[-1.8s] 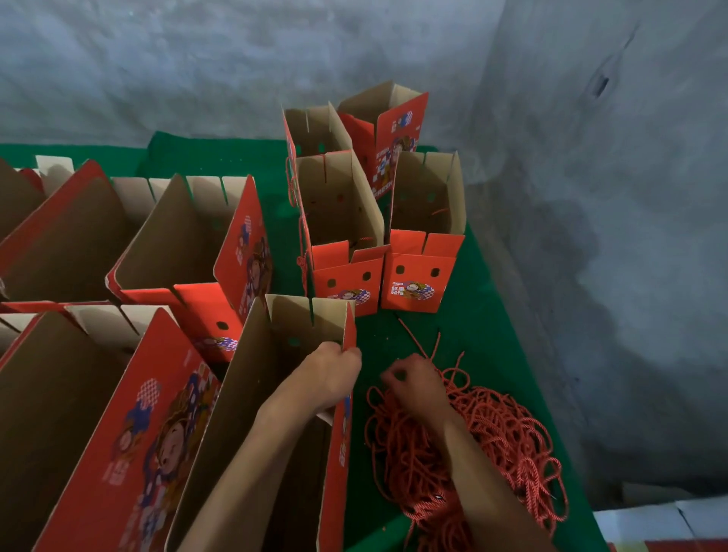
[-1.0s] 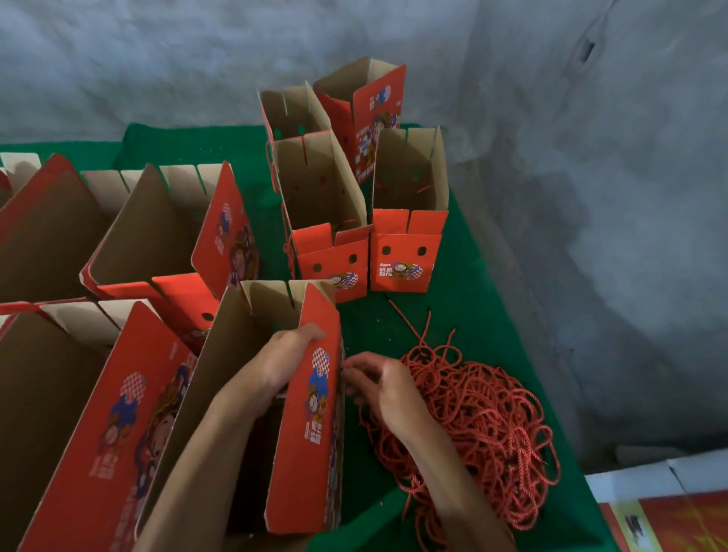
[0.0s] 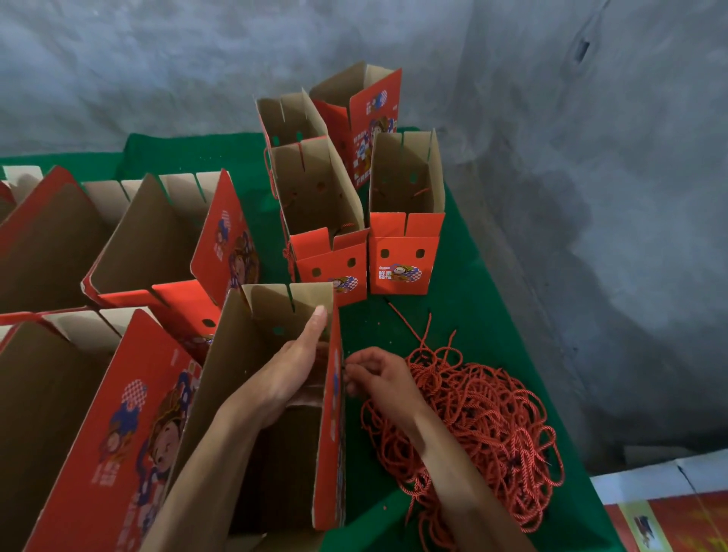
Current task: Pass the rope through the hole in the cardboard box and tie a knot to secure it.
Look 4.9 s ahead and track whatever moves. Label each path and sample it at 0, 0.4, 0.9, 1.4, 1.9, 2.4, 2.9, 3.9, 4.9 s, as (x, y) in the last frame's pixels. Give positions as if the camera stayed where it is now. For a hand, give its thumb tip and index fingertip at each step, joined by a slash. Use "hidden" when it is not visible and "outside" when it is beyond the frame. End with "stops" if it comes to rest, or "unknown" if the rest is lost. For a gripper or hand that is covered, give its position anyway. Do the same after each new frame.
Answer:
red cardboard fruit box: (267, 410) (271, 401) (276, 394) (281, 388) (276, 391) (259, 377) (265, 375) (263, 374) (258, 375)
red rope: (349, 371) (351, 361) (355, 364) (389, 324) (369, 373) (361, 369) (377, 353) (359, 377) (343, 380)
left hand: (325, 308)/(355, 359) (341, 361)/(347, 359) (336, 354)/(337, 356) (372, 339)/(357, 324) (353, 382)/(363, 355) (325, 353)/(333, 350) (319, 350)/(322, 360) (312, 361)/(321, 376) (300, 365)/(303, 382)
right hand: (352, 369)/(349, 367) (351, 358)/(349, 354) (351, 366)/(355, 375) (394, 291)/(387, 283) (408, 372)/(403, 367) (417, 386)/(419, 396) (394, 383)/(393, 380) (367, 401)/(373, 404) (335, 411)/(336, 418)

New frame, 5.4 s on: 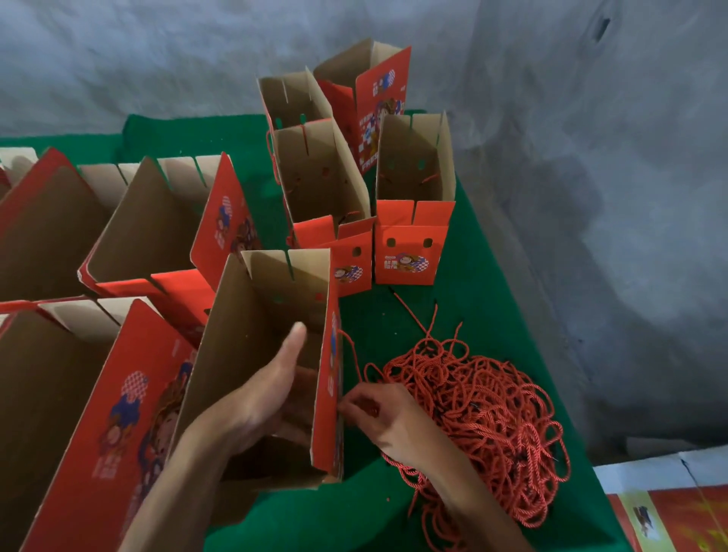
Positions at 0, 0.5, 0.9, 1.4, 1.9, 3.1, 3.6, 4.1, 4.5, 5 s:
red cardboard fruit box: (267, 370) (269, 365) (287, 362) (309, 333) (297, 335) (259, 385) (243, 422) (248, 417) stops
red rope: (354, 364) (354, 361) (362, 360) (379, 347) (366, 359) hidden hidden hidden hidden hidden
red rope: hidden hidden hidden hidden hidden hidden hidden (375, 368) (351, 374) (350, 370)
left hand: (311, 330)/(340, 384) (343, 400)/(342, 389) (350, 385)/(344, 388) (339, 371)/(365, 353) (229, 348)/(263, 336) (357, 329)/(373, 311) (330, 364)/(350, 352) (331, 334)/(337, 337) (328, 313)/(330, 343) (331, 323)/(343, 344)
right hand: (342, 402)/(343, 413) (339, 417)/(336, 398) (339, 471)/(348, 390) (341, 428)/(365, 375) (392, 410)/(391, 375) (394, 338)/(388, 345) (373, 336)/(369, 340) (366, 352)/(363, 347) (346, 371)/(342, 377) (349, 364)/(343, 373)

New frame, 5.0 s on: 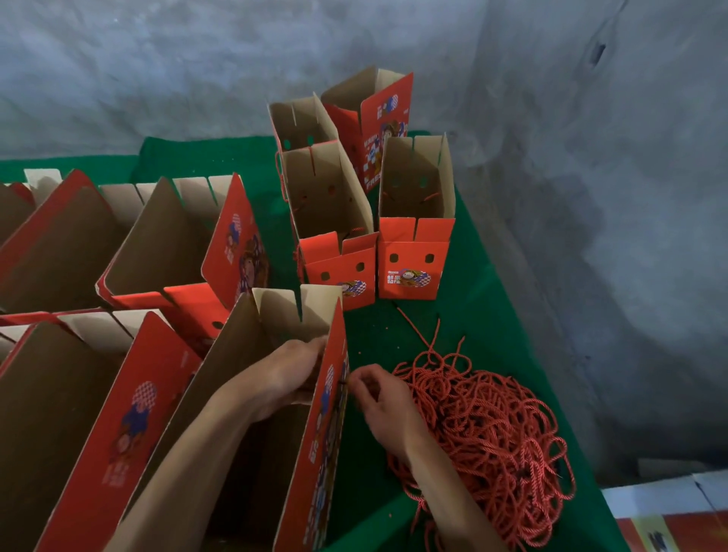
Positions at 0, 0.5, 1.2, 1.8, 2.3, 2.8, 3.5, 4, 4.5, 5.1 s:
red cardboard fruit box: (256, 421) (259, 424) (249, 404) (253, 395) (252, 397) (253, 398) (260, 397) (262, 393) (299, 370) (320, 293)
red rope: (353, 382) (355, 394) (382, 336) (359, 380) (352, 376) (346, 391) (342, 395) (345, 392) (372, 370) hidden
left hand: (334, 336)/(346, 356) (325, 385)/(317, 376) (324, 367)/(326, 375) (322, 361)/(318, 378) (312, 356)/(318, 381) (306, 343)/(316, 373) (309, 338)/(319, 369) (338, 431)/(341, 430) (362, 403)/(361, 412) (364, 328)/(350, 329)
right hand: (352, 377)/(346, 385) (351, 405)/(353, 409) (405, 335)/(386, 320) (394, 403)/(387, 405) (371, 408)/(372, 412) (353, 426)/(349, 428) (337, 422)/(332, 427) (344, 425)/(332, 423) (354, 467)/(356, 400) (361, 359)/(382, 369)

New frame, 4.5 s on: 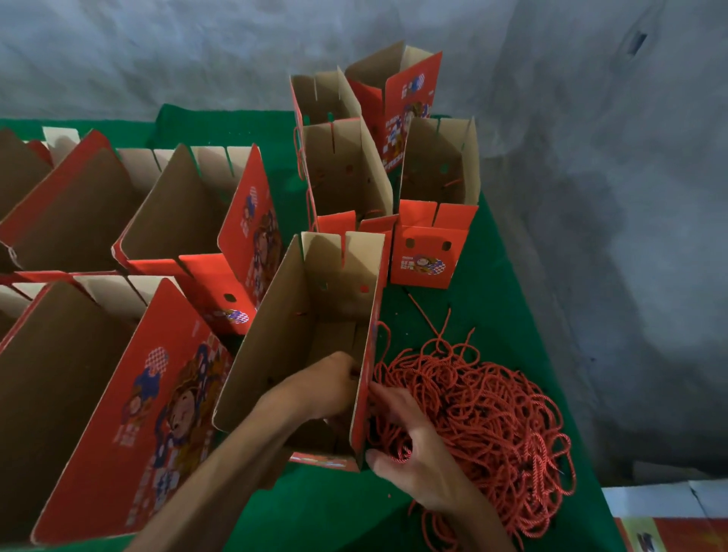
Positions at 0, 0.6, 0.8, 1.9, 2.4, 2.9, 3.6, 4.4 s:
red cardboard fruit box: (313, 347) (337, 271) (342, 267) (342, 225) (351, 220) (360, 218) (360, 218) (361, 228)
red cardboard fruit box: (202, 233) (202, 233) (202, 233) (185, 227) (258, 264) (295, 281) (292, 277) (277, 337)
left hand: (372, 385)/(370, 393) (380, 309)/(365, 311) (362, 310)/(368, 308) (226, 241)/(227, 243) (323, 260)/(317, 266) (359, 301)/(371, 288) (232, 328)/(218, 280) (338, 273)/(317, 220)
right hand: (360, 447)/(366, 381) (372, 342)/(392, 353) (343, 366)/(347, 362) (334, 313)/(331, 280) (345, 314)/(347, 283) (367, 295)/(346, 298) (350, 289)/(337, 283) (372, 325)/(356, 356)

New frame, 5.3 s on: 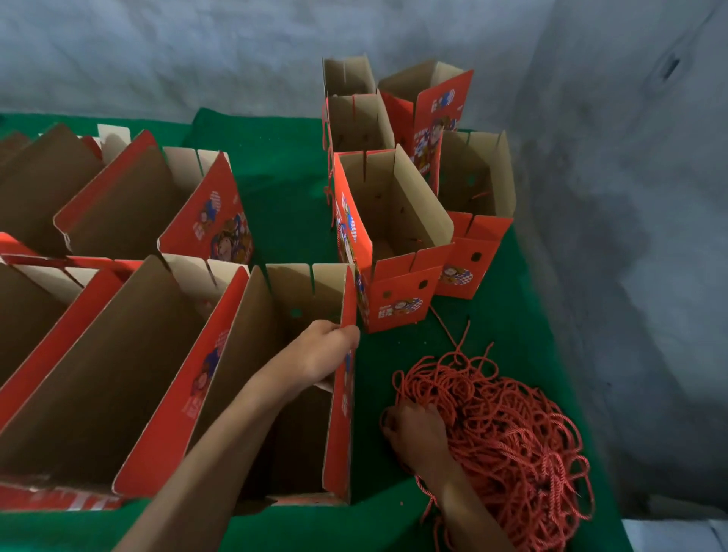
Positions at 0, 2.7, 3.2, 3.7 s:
red cardboard fruit box: (284, 385) hidden (299, 380) (277, 373)
red rope: (392, 415) (376, 350) (389, 354) (410, 302)
right hand: (386, 423)/(389, 422) (369, 345)/(372, 349) (393, 354)/(388, 365) (440, 298)/(427, 293)

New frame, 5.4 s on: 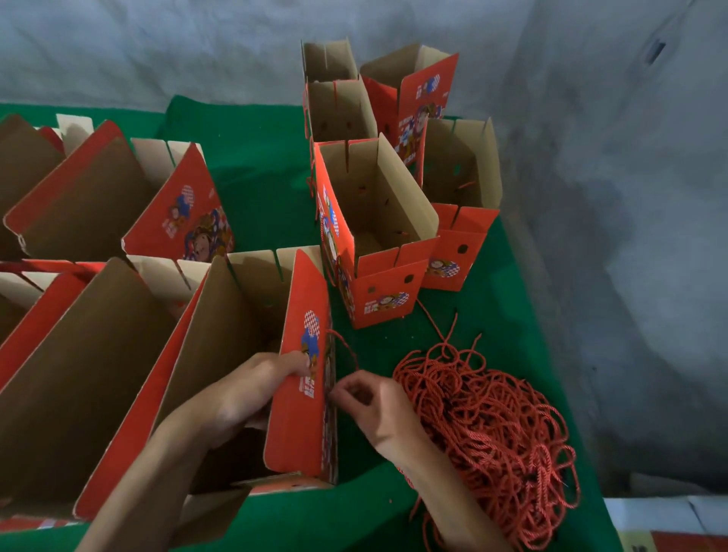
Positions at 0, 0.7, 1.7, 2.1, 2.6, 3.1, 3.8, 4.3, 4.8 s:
red cardboard fruit box: (256, 370) (259, 373) (259, 374) (263, 371) (269, 375) (286, 374) (347, 397) (251, 406) (252, 400)
red rope: (347, 355) (341, 372) (338, 375) (345, 358) (359, 375) hidden hidden hidden hidden
left hand: (313, 361)/(310, 382) (317, 355)/(321, 366) (321, 358)/(338, 381) (343, 404)/(348, 402) (301, 368)/(332, 338) (220, 345)/(258, 331) (360, 344)/(361, 326) (343, 363)/(342, 344) (340, 356)/(348, 338)
right hand: (332, 390)/(333, 397) (337, 392)/(329, 393) (329, 396)/(331, 390) (339, 380)/(333, 376) (376, 386)/(381, 395) (351, 348)/(341, 365) (489, 353)/(474, 357) (382, 366)/(364, 367) (409, 416)/(415, 393)

